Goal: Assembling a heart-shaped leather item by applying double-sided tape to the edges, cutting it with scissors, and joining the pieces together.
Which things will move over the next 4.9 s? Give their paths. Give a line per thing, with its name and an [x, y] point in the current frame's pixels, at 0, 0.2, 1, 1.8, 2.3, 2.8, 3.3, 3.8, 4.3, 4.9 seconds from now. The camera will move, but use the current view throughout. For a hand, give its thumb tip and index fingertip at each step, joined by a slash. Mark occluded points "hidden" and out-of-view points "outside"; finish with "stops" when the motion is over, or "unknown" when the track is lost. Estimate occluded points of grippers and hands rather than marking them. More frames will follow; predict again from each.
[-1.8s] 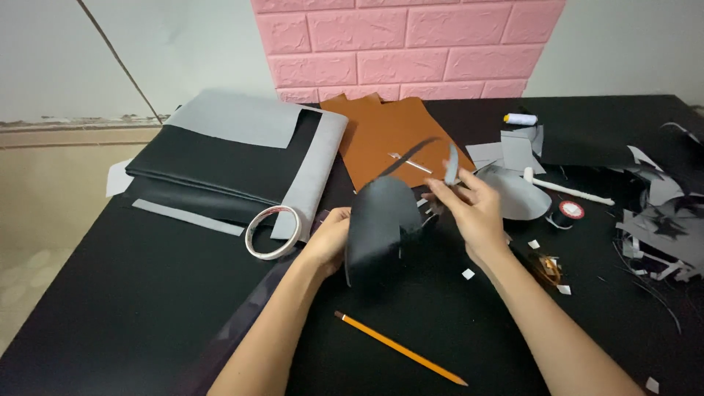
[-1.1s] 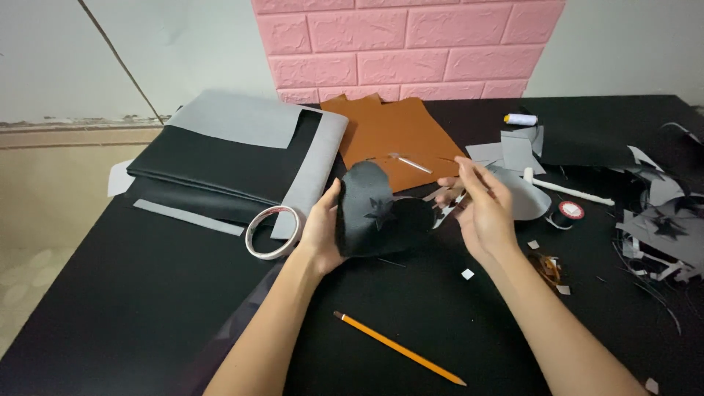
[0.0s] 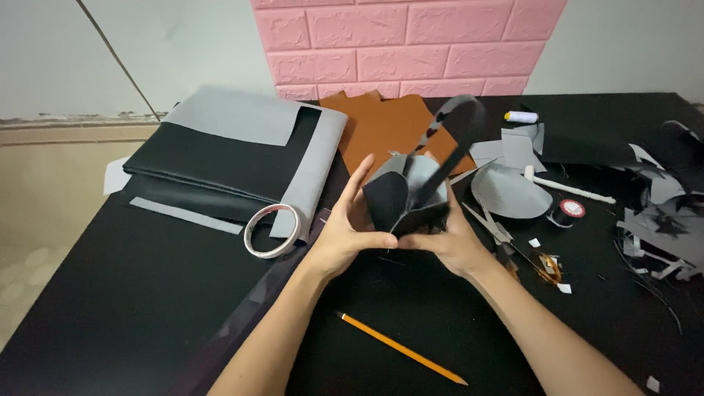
black heart-shaped leather basket with handle: [406, 200] [402, 203] [396, 188] [408, 198] [408, 196] [398, 204] [406, 226] [404, 216] [451, 174] [440, 210]
left hand: [400, 246]/[372, 155] [398, 253]/[372, 155] [408, 226]/[351, 147] [368, 192]/[374, 172] [368, 192]/[379, 177] [356, 187]/[367, 173] [368, 189]/[383, 185] [363, 179]/[376, 172] [362, 185]/[379, 174] [357, 183]/[361, 173]
right hand: [406, 251]/[426, 174] [396, 248]/[423, 154] [412, 215]/[425, 168] [439, 210]/[436, 152] [456, 140]/[462, 116] [434, 170]/[422, 183] [438, 152]/[425, 166] [464, 161]/[443, 115] [473, 94]/[450, 43] [475, 112]/[480, 32]

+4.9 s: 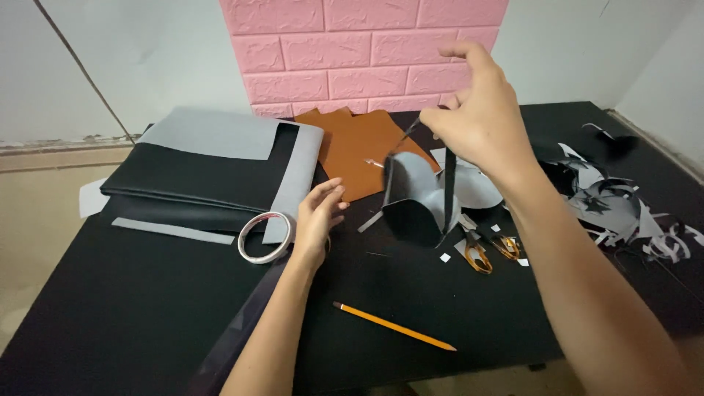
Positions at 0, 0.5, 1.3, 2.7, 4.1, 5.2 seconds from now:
black heart-shaped leather basket with handle: [420, 200] [412, 207] [380, 192] [399, 197] [403, 210] [383, 203]
left hand: [341, 188]/[343, 180] [404, 262]/[375, 173] [392, 233]/[330, 155] [397, 230]/[364, 167] [372, 198]/[373, 189] [366, 194]/[360, 182]
right hand: [442, 118]/[440, 57] [426, 133]/[432, 80] [506, 122]/[453, 122] [401, 223]/[413, 176] [379, 249]/[447, 162] [403, 212]/[413, 194]

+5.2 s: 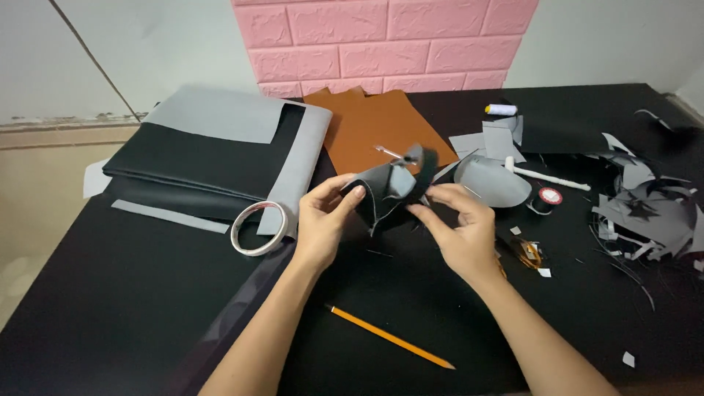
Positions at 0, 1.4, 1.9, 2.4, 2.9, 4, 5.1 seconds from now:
black heart-shaped leather basket with handle: [385, 198] [381, 206] [383, 206] [396, 202] [395, 208] [393, 212] [397, 221]
left hand: [366, 187]/[361, 173] [364, 197]/[361, 192] [366, 195]/[366, 193] [371, 208]/[367, 201] [368, 207]/[365, 190] [369, 190]/[361, 179] [362, 198]/[362, 193]
right hand: [406, 209]/[419, 189] [406, 216]/[412, 221] [410, 216]/[412, 220] [425, 202]/[417, 197] [421, 211]/[415, 205] [423, 195]/[427, 180] [424, 195]/[426, 186]

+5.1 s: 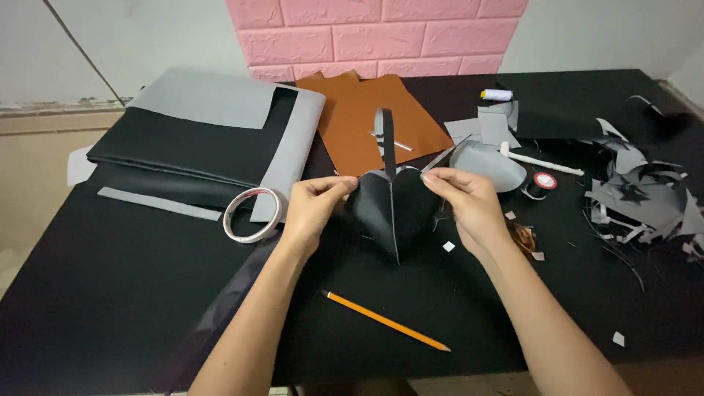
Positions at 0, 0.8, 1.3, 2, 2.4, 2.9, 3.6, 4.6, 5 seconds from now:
black heart-shaped leather basket with handle: [393, 207] [403, 202] [389, 194] [390, 193] [387, 192] [394, 187] [400, 189] [456, 187] [456, 187]
thin sewing needle: [372, 239] [372, 239] [372, 239] [372, 239] [372, 239] [372, 239] [372, 239] [372, 239] [354, 229]
left hand: [358, 185]/[357, 179] [358, 190]/[358, 178] [358, 175]/[354, 162] [346, 177]/[342, 165] [343, 174]/[339, 163] [342, 172]/[339, 162] [356, 186]/[351, 178] [361, 214]/[361, 212] [367, 189]/[370, 195]
right hand: [420, 180]/[422, 171] [433, 169]/[435, 162] [429, 181]/[425, 172] [426, 182]/[428, 172] [418, 191]/[421, 180] [430, 177]/[430, 168] [431, 164]/[434, 158] [496, 154]/[504, 133] [414, 188]/[412, 166]

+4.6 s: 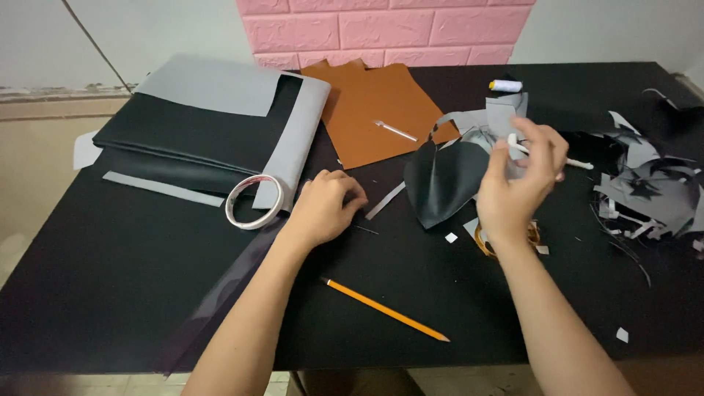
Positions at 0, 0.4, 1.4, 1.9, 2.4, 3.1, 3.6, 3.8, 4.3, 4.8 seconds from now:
thin sewing needle: [366, 230] [354, 214] [413, 184] hidden hidden hidden hidden hidden hidden hidden
left hand: [362, 203]/[363, 201] [368, 176]/[371, 182] [387, 279]/[393, 250] [382, 252]/[385, 250] [377, 188]/[377, 182] [393, 192]/[392, 188] [392, 182]/[389, 181] [390, 186]/[386, 182] [387, 187]/[385, 180] [394, 186]/[392, 181]
right hand: [501, 143]/[510, 121] [416, 176]/[415, 153] [401, 190]/[397, 175] [397, 202]/[391, 177] [405, 187]/[402, 157] [401, 181]/[385, 178] [389, 202]/[382, 187] [391, 200]/[387, 191] [398, 187]/[388, 185] [401, 187]/[391, 185]

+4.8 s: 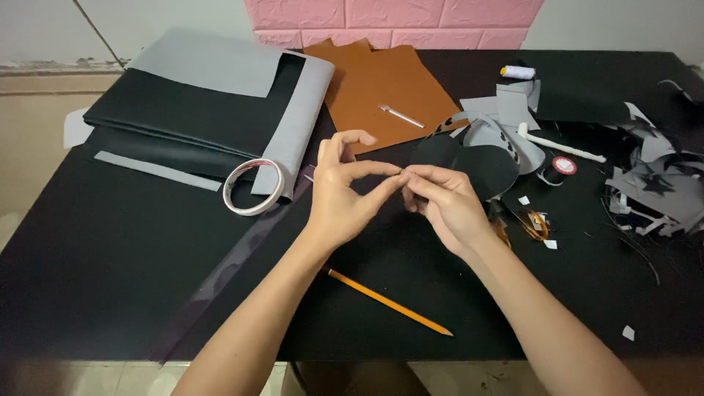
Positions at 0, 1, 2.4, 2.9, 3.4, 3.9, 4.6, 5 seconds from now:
left hand: [402, 176]/[400, 171] [398, 172]/[398, 171] [392, 161]/[399, 159] [389, 174]/[391, 178] [386, 174]/[386, 174] [385, 180]/[384, 183] [402, 177]/[401, 173] [391, 164]/[390, 168]

